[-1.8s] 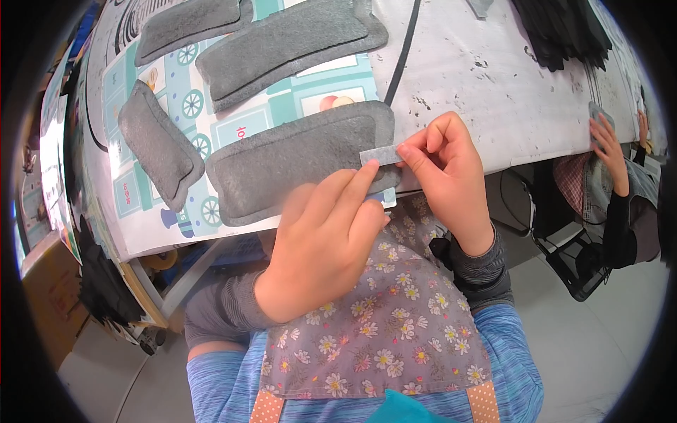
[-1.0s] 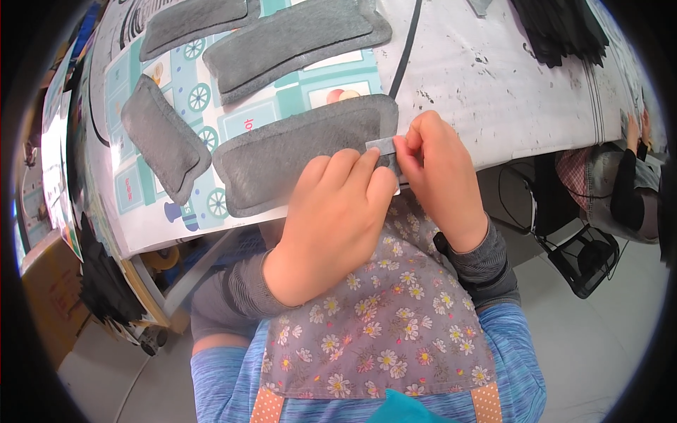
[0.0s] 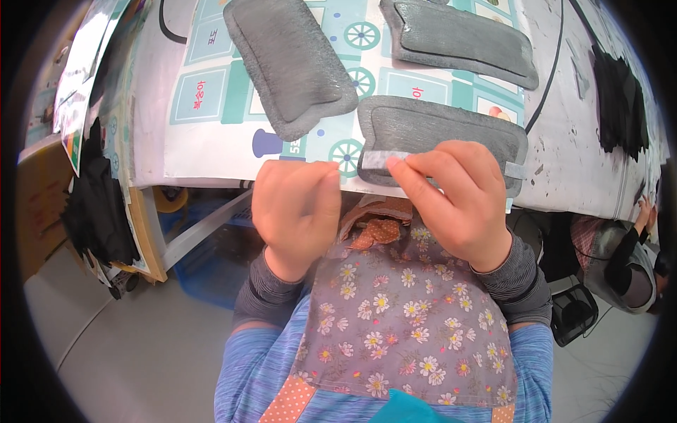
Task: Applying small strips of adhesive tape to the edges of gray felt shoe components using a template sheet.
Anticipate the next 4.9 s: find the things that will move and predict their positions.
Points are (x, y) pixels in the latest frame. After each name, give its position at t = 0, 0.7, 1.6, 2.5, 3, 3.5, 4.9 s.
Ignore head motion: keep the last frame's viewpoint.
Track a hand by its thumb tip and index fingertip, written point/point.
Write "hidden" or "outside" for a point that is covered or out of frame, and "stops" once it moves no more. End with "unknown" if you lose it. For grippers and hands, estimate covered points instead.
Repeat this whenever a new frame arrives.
gray felt pad: (444, 137) (444, 137) (444, 137) (436, 142) (548, 147) (596, 158) (601, 164)
sheet printed with a fruit train: (365, 69) (365, 69) (365, 69) (365, 69) (366, 53) (362, 52) (288, 61)
small gray tape strip: (515, 170) (515, 170) (515, 170) (504, 164) (593, 182) hidden hidden
small gray tape strip: (383, 160) (385, 153) (381, 149) (348, 139) (592, 157) stops
left hand: (328, 169)/(329, 164) (360, 181)/(359, 172) (370, 177)/(373, 156) (376, 177)/(356, 142) (361, 166)/(337, 142) (364, 172)/(346, 149) (383, 223)/(407, 204)
right hand: (417, 194)/(409, 164) (402, 176)/(396, 155) (412, 184)/(406, 156) (519, 171)/(521, 178) (601, 189)/(605, 180) (602, 134)/(601, 130) (522, 173)/(527, 161)

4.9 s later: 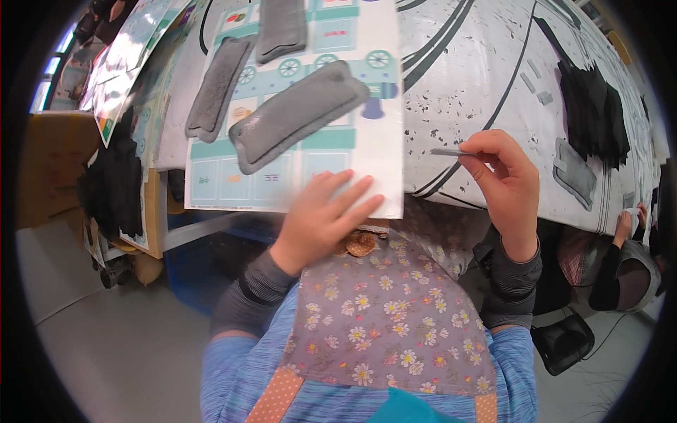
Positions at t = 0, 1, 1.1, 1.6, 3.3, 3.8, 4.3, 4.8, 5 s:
sheet printed with a fruit train: (296, 90) (323, 105) stops
small gray tape strip: (451, 152) (364, 49) (369, 54) (376, 89) (351, 94) stops
small gray tape strip: (451, 152) (311, 112) (318, 113) (359, 145) (321, 198) (296, 140) (304, 141) (300, 145) (297, 145)
left hand: (354, 213)/(374, 196) (310, 110)/(309, 106) (317, 107)/(316, 101) (361, 120)/(366, 98) (280, 197)/(278, 187) (270, 186)/(265, 178) (276, 186)/(268, 170) (272, 178)/(273, 158) (281, 172)/(282, 147)
right hand: (464, 158)/(465, 146) (380, 60)/(378, 57) (383, 56)/(381, 54) (386, 84)/(394, 77) (300, 182)/(303, 174) (273, 131)/(276, 128) (285, 131)/(286, 130) (284, 133)/(282, 126) (285, 127)/(277, 118)

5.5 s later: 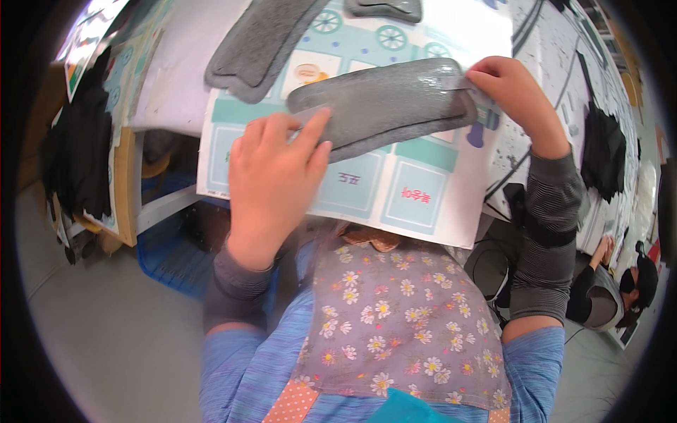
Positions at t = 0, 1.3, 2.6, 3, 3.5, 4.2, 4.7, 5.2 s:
gray felt pad: (577, 199) (577, 199) (577, 199) (582, 206) (592, 206) stops
gray felt pad: (383, 106) (401, 105) (529, 156) (529, 156) (529, 156) (511, 145) (518, 158) (564, 205)
sheet printed with a fruit train: (358, 69) (358, 69) (394, 72) (398, 71) (403, 72) (401, 74) (403, 72) (408, 72)
small gray tape strip: (455, 82) (455, 86) (553, 167) (553, 167) (553, 167) (546, 160) (552, 178) (586, 224)
small gray tape strip: (307, 116) (561, 187) stops
left hand: (317, 148)/(326, 114) (277, 139)/(277, 120) (391, 226)/(401, 222) (396, 227)/(404, 222) (395, 224)/(401, 219) (390, 221)/(398, 215) stops
right hand: (473, 76)/(473, 76) (470, 92)/(446, 78) (511, 197)/(496, 203) (565, 201)/(564, 192) (577, 214)/(575, 212) (552, 165)/(549, 171) (555, 181)/(552, 187) (589, 221)/(589, 227)

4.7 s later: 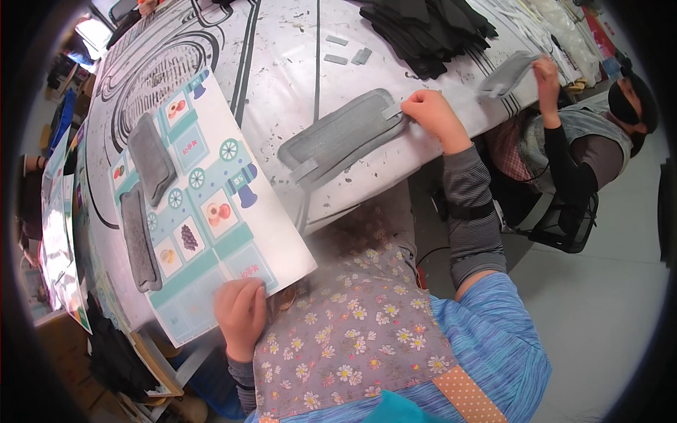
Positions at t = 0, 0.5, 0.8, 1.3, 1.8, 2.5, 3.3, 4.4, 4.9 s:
gray felt pad: (344, 137) (457, 100) (490, 80) stops
sheet printed with a fruit train: (199, 204) (199, 203) (199, 201) (193, 203) (189, 215) (204, 219) (227, 219) (241, 221) (241, 221)
small gray tape strip: (392, 110) (492, 88) (518, 74) hidden hidden hidden hidden hidden hidden
small gray tape strip: (335, 59) (335, 59) (335, 59) (335, 59) (335, 59) (335, 59) (339, 59) (295, 284) (322, 105)
left hand: (260, 289)/(258, 284) (261, 289)/(259, 284) (263, 290)/(260, 285) (274, 303)/(257, 281) (250, 298)/(254, 274) (242, 302)/(226, 270) (274, 310)/(272, 280) (292, 294)/(293, 277) (214, 193)/(225, 174)
right hand: (402, 107)/(408, 113) (494, 82)/(501, 86) (521, 70)/(529, 73) (503, 34)/(505, 28) (342, 148)/(332, 142) (303, 187)/(290, 161) (349, 56)/(354, 52) (317, 264)/(307, 261) (333, 100)/(334, 100)

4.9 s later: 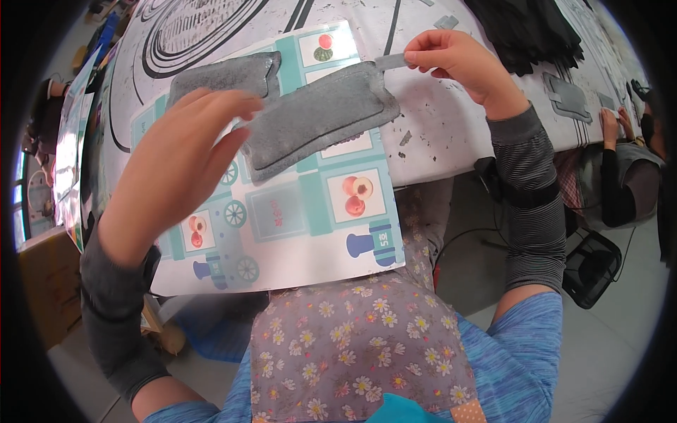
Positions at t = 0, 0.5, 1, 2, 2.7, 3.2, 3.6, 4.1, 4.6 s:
small gray tape strip: (391, 61) (377, 76) (376, 75) (394, 87) (381, 97) stops
small gray tape strip: (446, 22) (446, 22) (446, 22) (446, 22) (446, 22) (446, 22) (446, 22) (461, 27) (337, 47)
left hand: (234, 131)/(253, 109) (298, 87)/(316, 80) (302, 83)/(323, 77) (330, 99)/(337, 89) (355, 126)/(371, 103) (361, 126)/(364, 103) (234, 186)/(227, 180) (248, 228)/(238, 214) (270, 217)/(258, 193)
right hand: (408, 58)/(408, 59) (392, 68)/(389, 70) (393, 68)/(390, 67) (408, 76)/(405, 80) (395, 90)/(396, 92) (396, 91)/(407, 83) (419, 76)/(425, 69) (457, 27)/(463, 22) (368, 35)/(362, 27)

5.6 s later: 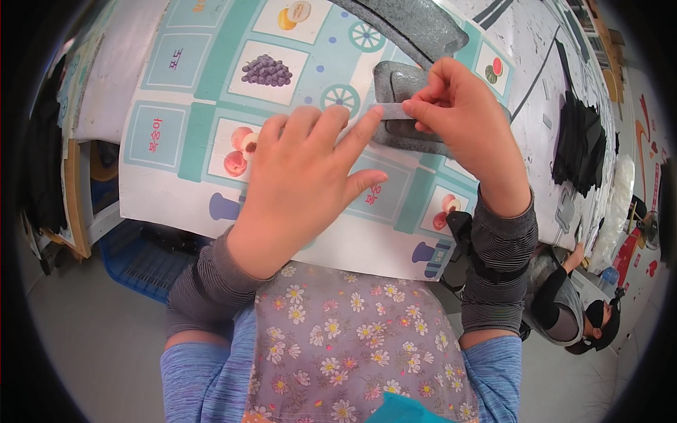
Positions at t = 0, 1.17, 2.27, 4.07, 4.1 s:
gray felt pad: (439, 111) (439, 111) (438, 114) (550, 205) (551, 205)
small gray tape strip: (499, 146) (499, 146) (482, 135) (563, 222) (564, 223)
small gray tape strip: (392, 111) (376, 103) (339, 87) (534, 194) (534, 194)
left hand: (371, 178)/(379, 114) (365, 165)/(372, 117) (373, 151)/(383, 106) (315, 267)/(321, 179) (315, 270)/(320, 180)
right hand: (409, 103)/(433, 100) (399, 109)/(421, 97) (492, 140)/(492, 143) (571, 217)/(579, 225) (575, 218)/(585, 228)

